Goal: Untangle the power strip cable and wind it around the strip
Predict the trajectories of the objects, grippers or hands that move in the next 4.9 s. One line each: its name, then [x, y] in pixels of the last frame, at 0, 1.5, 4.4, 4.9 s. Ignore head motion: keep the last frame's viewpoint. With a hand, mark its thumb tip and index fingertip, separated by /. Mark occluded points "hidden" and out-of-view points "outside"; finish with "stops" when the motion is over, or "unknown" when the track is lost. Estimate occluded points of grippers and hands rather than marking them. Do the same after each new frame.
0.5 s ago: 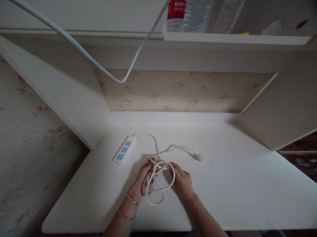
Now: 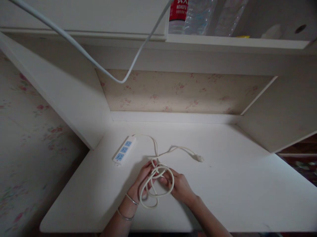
right hand: [164, 180]/[158, 173] [155, 177]/[152, 170] [163, 168]/[160, 164] [165, 185]/[164, 181]

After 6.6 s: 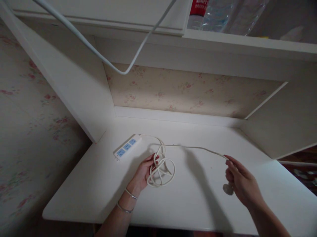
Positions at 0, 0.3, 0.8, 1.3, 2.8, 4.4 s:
left hand: [157, 161]/[157, 156] [158, 162]/[158, 160] [161, 163]/[161, 161] [155, 156]/[157, 155] [152, 153]/[152, 158] [168, 150]/[167, 155]
right hand: [228, 163]/[225, 158] [249, 150]/[245, 146] [227, 143]/[225, 142] [216, 141]/[213, 139] [208, 151]/[203, 154] [178, 148]/[178, 151]

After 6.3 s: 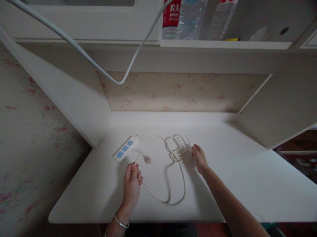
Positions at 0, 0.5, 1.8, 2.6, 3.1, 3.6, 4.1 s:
left hand: [135, 163]/[139, 168] [145, 164]/[143, 161] [167, 167]/[173, 159] [166, 165]/[166, 165] [157, 164]/[158, 167] [159, 165]/[160, 165] [162, 162]/[163, 161]

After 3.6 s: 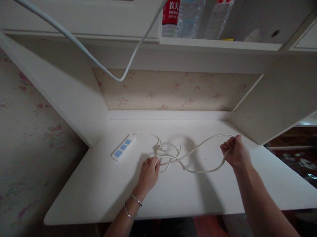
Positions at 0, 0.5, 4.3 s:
white power strip with blue sockets and cable: [123, 147] [124, 147] [134, 147]
left hand: [158, 162]/[159, 163] [161, 160]/[162, 159] [141, 145]/[138, 140]
right hand: [235, 132]/[231, 142] [187, 162]/[180, 158] [250, 152]/[246, 151]

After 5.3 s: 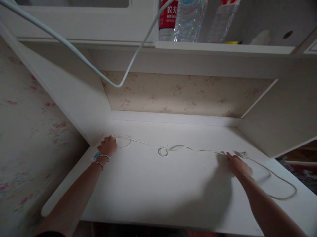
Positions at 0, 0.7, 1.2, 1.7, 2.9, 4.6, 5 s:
white power strip with blue sockets and cable: [103, 150] [104, 153] [105, 155] [119, 185] [141, 193] [143, 174] [140, 162]

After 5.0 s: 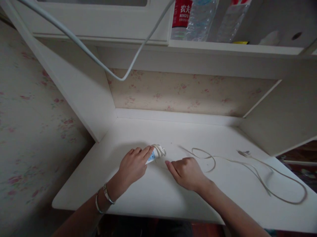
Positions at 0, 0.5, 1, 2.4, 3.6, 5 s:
white power strip with blue sockets and cable: [149, 157] [164, 190] [160, 171] [162, 175] [169, 190] [177, 213]
left hand: [144, 161]/[154, 148] [158, 199]/[175, 178] [156, 176]/[165, 157] [161, 180]/[166, 162] [170, 200]/[169, 182] [170, 228]/[182, 215]
right hand: [168, 162]/[175, 172] [165, 145]/[177, 157] unknown

